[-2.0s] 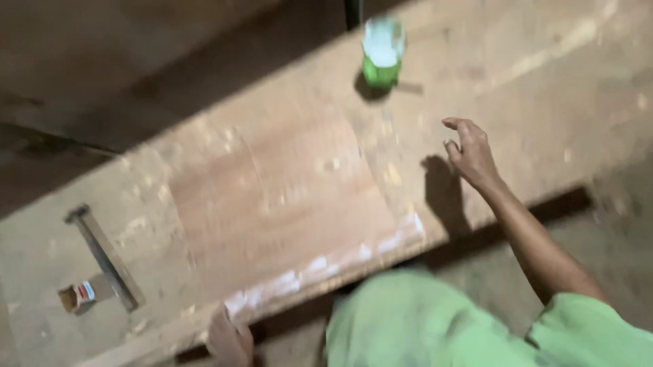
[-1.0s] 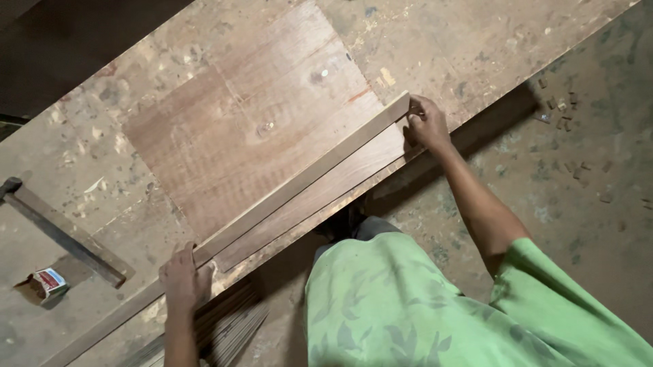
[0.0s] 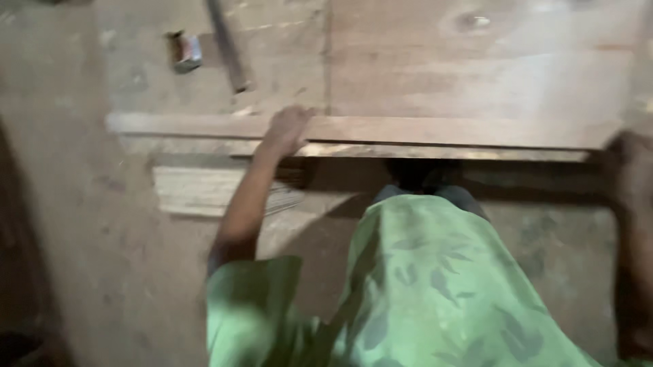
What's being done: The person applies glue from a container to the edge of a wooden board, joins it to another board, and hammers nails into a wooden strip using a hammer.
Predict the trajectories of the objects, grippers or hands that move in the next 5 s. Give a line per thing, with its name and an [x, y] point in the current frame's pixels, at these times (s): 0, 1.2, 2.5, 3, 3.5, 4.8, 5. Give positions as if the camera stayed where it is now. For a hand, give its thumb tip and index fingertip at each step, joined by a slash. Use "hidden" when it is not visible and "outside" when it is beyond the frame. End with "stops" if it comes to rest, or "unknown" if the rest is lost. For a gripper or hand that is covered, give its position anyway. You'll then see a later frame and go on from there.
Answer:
long thin wooden strip: [347, 128] [340, 135] [348, 145] stops
hammer with wooden handle: [220, 29] [220, 29] [220, 29] [231, 48] [306, 90] [641, 171] [637, 156]
small open cardboard box of nails: [185, 51] [185, 51] [185, 51] [185, 51] [185, 51] [431, 55] [421, 55]
left hand: [305, 145]/[313, 116] [314, 146]/[321, 125] [329, 164]/[330, 135] [283, 114]/[251, 95] [342, 137]/[327, 114] [368, 62]/[368, 58] [354, 63]/[350, 58]
right hand: [601, 148]/[603, 140] [603, 157]/[606, 155] [604, 169]/[607, 171] [575, 167]/[587, 147] [338, 111]/[344, 95] [612, 152]/[627, 146] [601, 142]/[641, 125]

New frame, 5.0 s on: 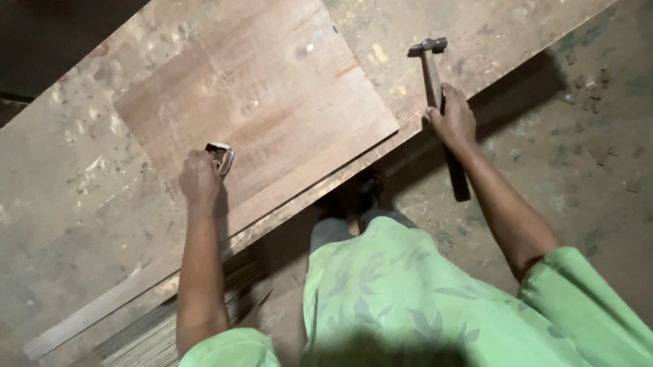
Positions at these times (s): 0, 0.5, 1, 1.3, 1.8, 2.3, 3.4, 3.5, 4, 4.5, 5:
hammer with wooden handle: [445, 117] [449, 123] [454, 125] [454, 123] [438, 139] [441, 124] [442, 167] [438, 168] [426, 167] [444, 157] [446, 165]
small open cardboard box of nails: [219, 158] [259, 150] [306, 138] [257, 129] stops
left hand: [213, 161]/[208, 160] [259, 151]/[260, 141] [299, 136]/[301, 133] [298, 144]/[299, 132] [307, 147]/[305, 148] [339, 142]/[343, 137] [356, 135]/[356, 131] [356, 136]/[357, 132] [354, 135]/[354, 131] [363, 143]/[354, 126] [360, 149]/[357, 134]
right hand: [428, 112]/[443, 85] [438, 146]/[463, 114] [442, 147]/[466, 116] [441, 145]/[466, 116] [429, 164]/[450, 133] [441, 153]/[452, 127] [443, 181]/[449, 153] [438, 179]/[442, 152] [425, 180]/[416, 154] [442, 169]/[440, 142] [438, 178]/[448, 151]

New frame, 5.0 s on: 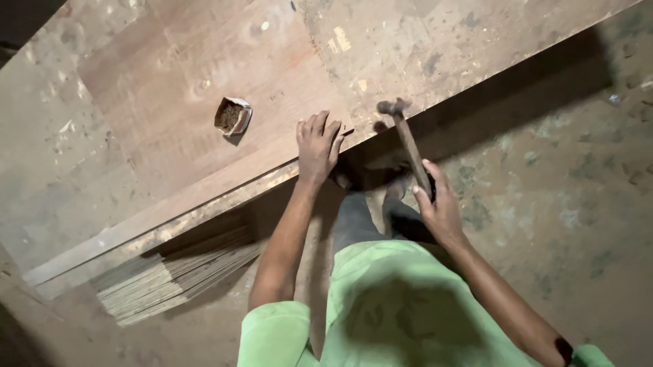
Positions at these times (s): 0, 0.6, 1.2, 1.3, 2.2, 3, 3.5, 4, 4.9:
hammer with wooden handle: [418, 171] [392, 178] [392, 177] [394, 175] [396, 177] [410, 160] [410, 172] [433, 187] [438, 194]
right hand: [415, 180]/[429, 152] [386, 177]/[393, 150] [386, 177]/[391, 149] [386, 175]/[392, 148] [389, 176]/[394, 149] [411, 182]/[416, 150] [421, 193]/[409, 167] [431, 190]/[421, 169] [428, 194]/[419, 180]

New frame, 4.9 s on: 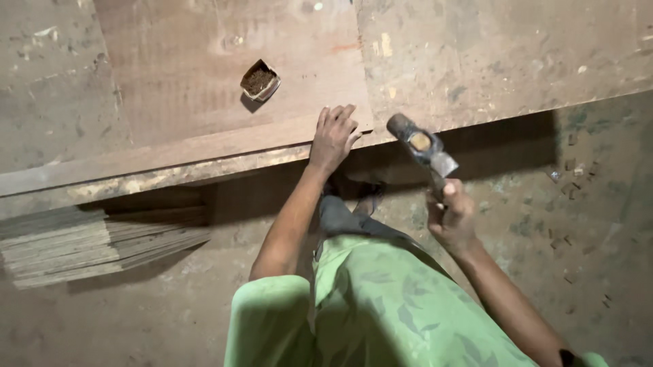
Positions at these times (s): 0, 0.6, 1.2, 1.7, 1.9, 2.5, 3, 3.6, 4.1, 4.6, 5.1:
hammer with wooden handle: [442, 196] [455, 197] [476, 175] [463, 183] [447, 190] [450, 150] [439, 85] [439, 98] [475, 140] [426, 154] [426, 154]
left hand: [357, 138]/[354, 126] [372, 129]/[356, 94] [374, 114]/[369, 83] [363, 134]/[370, 110] [366, 139]/[371, 112] [362, 144]/[353, 111] [363, 143]/[354, 112] [364, 143]/[354, 112] [375, 144]/[367, 111] [367, 124]/[367, 102] [258, 94]/[254, 85]
right hand: [430, 196]/[430, 179] [439, 209]/[453, 184] [453, 188]/[467, 165] [443, 188]/[460, 167] [431, 190]/[442, 172] [439, 145]/[439, 119] [425, 77]/[405, 66] [430, 95]/[409, 80] [462, 108]/[465, 89] [428, 160]/[428, 152] [454, 356]/[470, 349]

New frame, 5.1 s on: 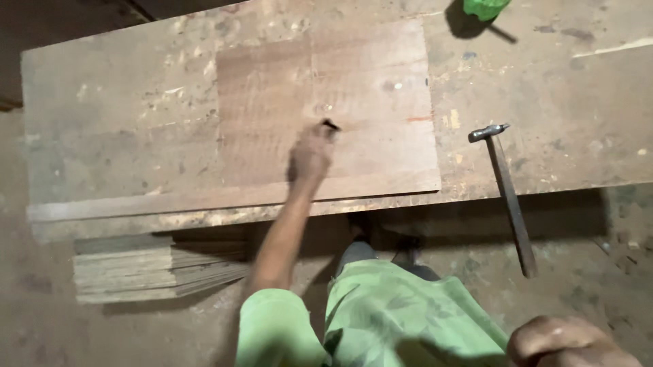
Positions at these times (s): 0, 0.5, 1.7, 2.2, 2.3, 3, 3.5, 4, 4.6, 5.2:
hammer with wooden handle: [508, 199] [508, 199] [517, 190] [431, 221] [392, 229] [340, 242] [306, 235] [291, 228] [313, 239] [290, 222]
small open cardboard box of nails: [326, 131] [254, 141] [244, 135] [234, 127] stops
left hand: [329, 135]/[327, 128] [245, 145]/[244, 135] [236, 140]/[242, 134] [226, 160]/[228, 153] [231, 170]/[231, 164] [261, 189]/[261, 187] [261, 190]/[262, 188] [262, 190]/[259, 187] [260, 194]/[254, 171] [256, 195]/[246, 162]
right hand: outside [487, 357]/[491, 357] [506, 219]/[529, 210] [414, 233]/[427, 232] [383, 237]/[393, 238] [335, 258]/[347, 252] [317, 249]/[314, 221] [298, 237]/[287, 216] [321, 251]/[320, 229] [297, 228]/[284, 208]

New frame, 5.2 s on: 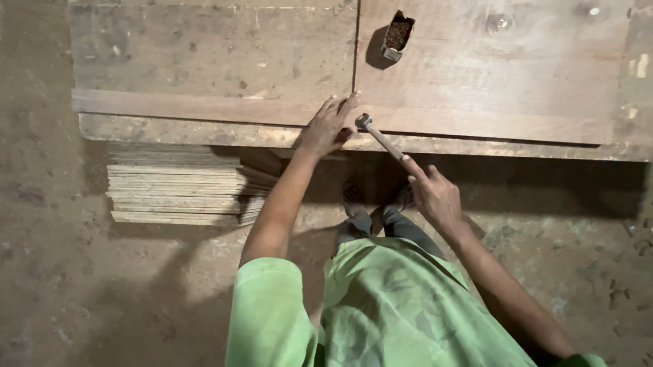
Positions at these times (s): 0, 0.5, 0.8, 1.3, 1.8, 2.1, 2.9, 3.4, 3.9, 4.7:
hammer with wooden handle: [416, 171] [413, 164] [413, 166] [415, 165] [430, 183] [442, 182] [499, 193] [509, 178] [543, 203] [526, 233]
small open cardboard box of nails: [397, 37] [397, 37] [397, 37] [397, 37] [397, 37] [397, 37] [397, 37] [397, 37] [397, 37] [514, 57]
left hand: [350, 135]/[357, 92] [351, 133]/[354, 92] [351, 136]/[354, 94] [350, 135]/[355, 97] [348, 138]/[354, 102] [350, 126]/[349, 97] [327, 141]/[317, 107] [327, 154]/[326, 126] [328, 151]/[319, 117] [470, 80]/[476, 54]
right hand: [411, 180]/[408, 154] [412, 176]/[410, 154] [411, 179]/[406, 156] [414, 186]/[412, 163] [425, 196]/[432, 164] [415, 185]/[405, 161] [488, 179]/[498, 182] [513, 160]/[515, 160] [534, 188]/[539, 186] [522, 220]/[522, 220]

